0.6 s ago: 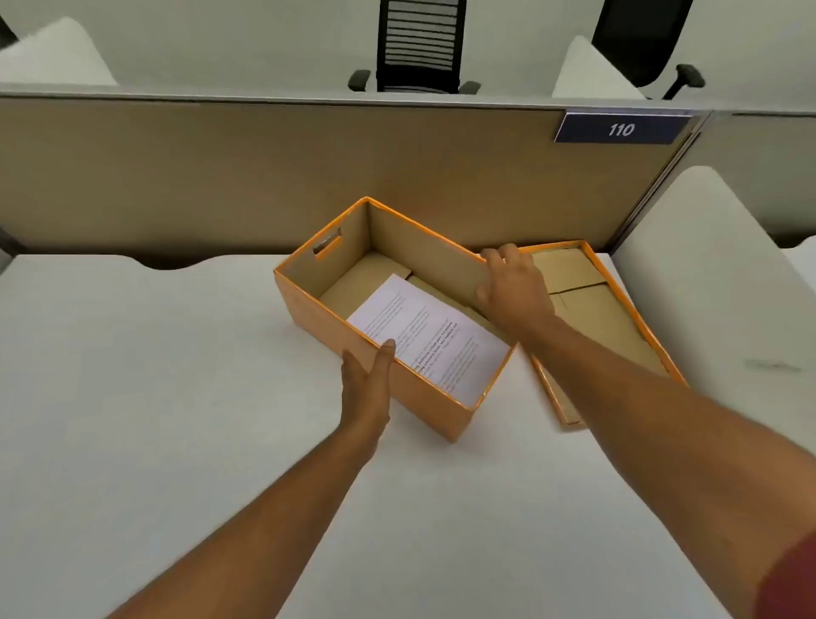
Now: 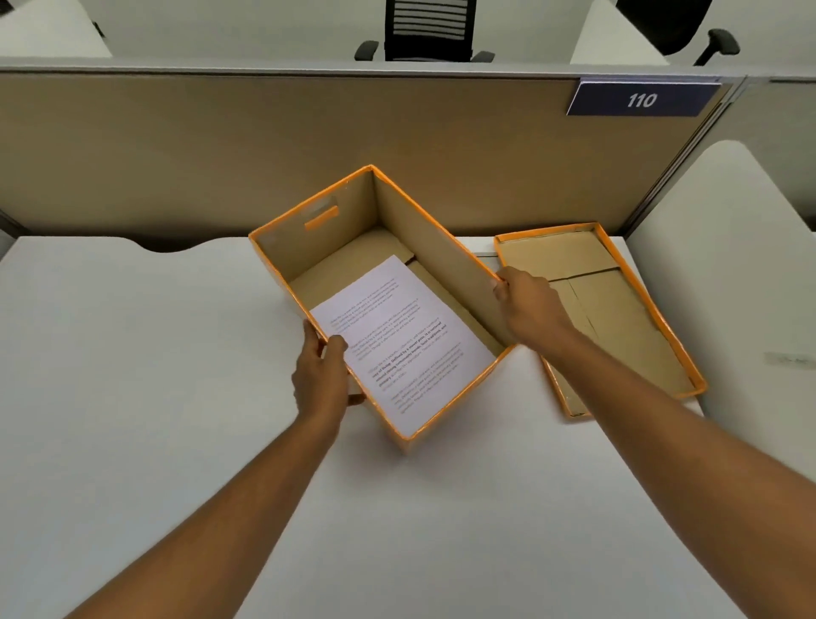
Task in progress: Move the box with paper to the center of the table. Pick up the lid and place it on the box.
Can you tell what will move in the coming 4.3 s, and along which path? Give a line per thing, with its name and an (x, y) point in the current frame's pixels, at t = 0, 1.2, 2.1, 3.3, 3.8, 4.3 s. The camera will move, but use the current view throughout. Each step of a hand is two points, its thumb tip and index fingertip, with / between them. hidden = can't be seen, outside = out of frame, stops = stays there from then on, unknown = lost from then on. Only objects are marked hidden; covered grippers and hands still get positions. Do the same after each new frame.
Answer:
orange cardboard box with paper inside: (385, 306) (361, 401) (337, 440) (176, 467) stops
orange box lid: (602, 316) (602, 316) (602, 316) (585, 315) (586, 423) (562, 432)
left hand: (339, 338)/(330, 311) (168, 383)/(196, 373) (92, 465)/(98, 424) (514, 494)/(493, 450) (509, 472)/(488, 455) (516, 484)/(496, 443)
right hand: (497, 281)/(500, 292) (351, 394)/(339, 420) (307, 459)/(332, 452) (579, 449)/(589, 411) (554, 590)/(554, 547) (634, 486)/(652, 463)

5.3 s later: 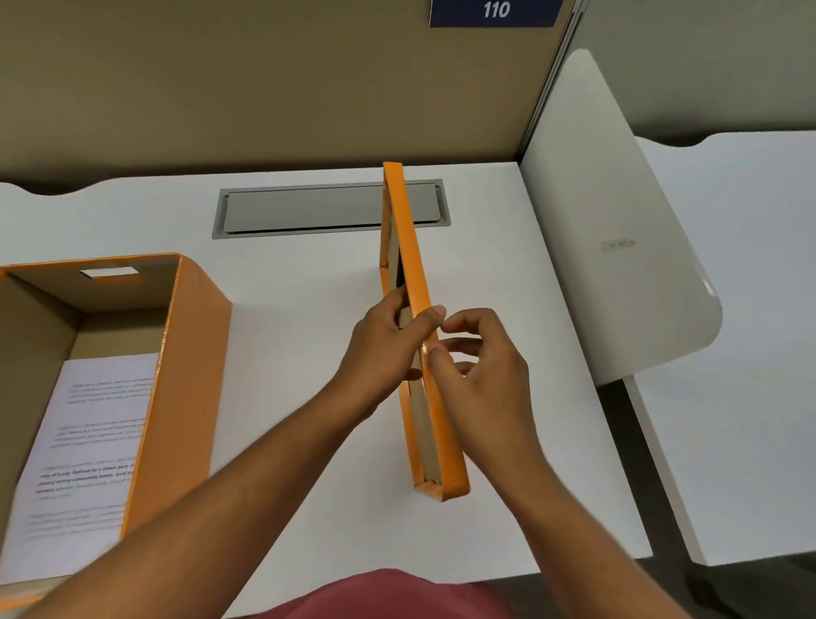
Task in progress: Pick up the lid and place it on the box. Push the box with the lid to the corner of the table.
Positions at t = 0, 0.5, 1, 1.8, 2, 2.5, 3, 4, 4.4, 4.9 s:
orange cardboard box with paper inside: (96, 415) (96, 415) (96, 415) hidden hidden hidden hidden hidden hidden (158, 488)
orange box lid: (418, 332) (370, 359) (174, 365) outside outside outside (55, 423) outside outside outside
left hand: (436, 297)/(431, 282) (331, 329)/(340, 306) (94, 322)/(90, 298) outside outside outside outside outside outside outside
right hand: (430, 336)/(445, 318) (437, 370)/(433, 374) (320, 358)/(343, 341) (98, 420)/(140, 392) (97, 420)/(142, 393) (122, 415)/(163, 386) (155, 244)/(171, 242) (80, 436)/(157, 418) (84, 434)/(160, 419) outside/(16, 349)

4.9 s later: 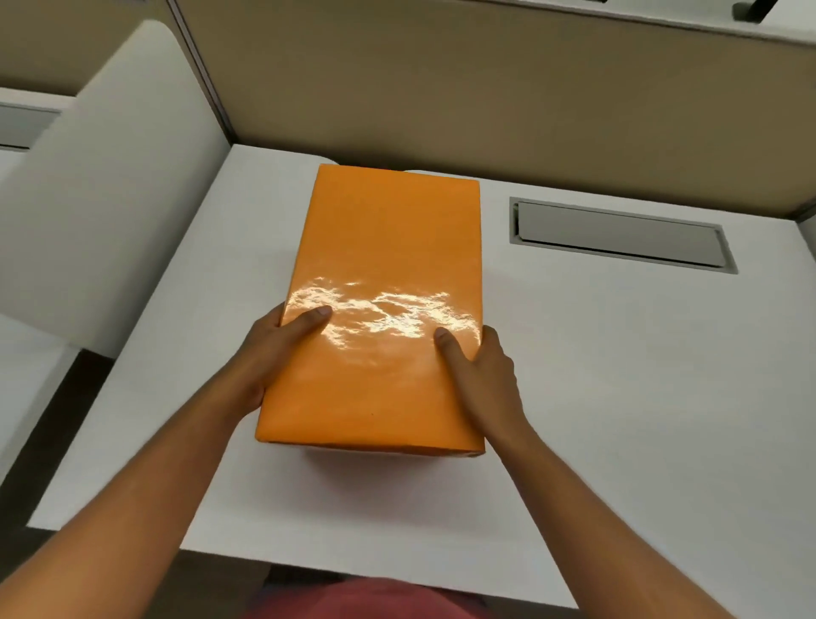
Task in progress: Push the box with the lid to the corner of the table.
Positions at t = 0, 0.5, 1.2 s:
orange cardboard box with paper inside: (372, 454) (193, 364) (159, 326)
orange box lid: (385, 306) (233, 242) (209, 217)
left hand: (326, 306)/(320, 302) (176, 240)/(183, 246) (193, 260)/(198, 228)
right hand: (444, 327)/(464, 323) (276, 259)/(310, 271) (203, 274)/(240, 236)

